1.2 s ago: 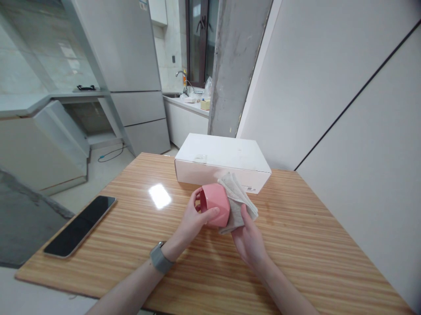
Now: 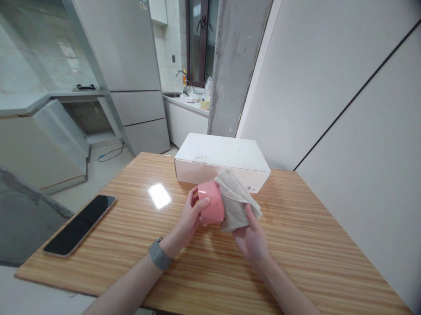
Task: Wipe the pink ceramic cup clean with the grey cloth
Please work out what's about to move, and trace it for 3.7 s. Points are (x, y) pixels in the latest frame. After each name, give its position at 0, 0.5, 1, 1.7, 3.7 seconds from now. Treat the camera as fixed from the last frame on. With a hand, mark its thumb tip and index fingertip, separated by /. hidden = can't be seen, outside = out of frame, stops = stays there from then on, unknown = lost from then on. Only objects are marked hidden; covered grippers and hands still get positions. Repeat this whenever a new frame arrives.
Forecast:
pink ceramic cup: (211, 202) (213, 201) (214, 203) (209, 198) (227, 212)
grey cloth: (236, 201) (251, 193) (234, 200) (238, 197) (307, 280)
left hand: (209, 197)/(206, 187) (208, 201)/(214, 190) (213, 203)/(213, 190) (215, 204)/(200, 185) (233, 228)/(220, 189)
right hand: (246, 201)/(234, 193) (255, 193)/(251, 186) (234, 208)/(229, 198) (255, 193)/(241, 187) (306, 264)/(316, 230)

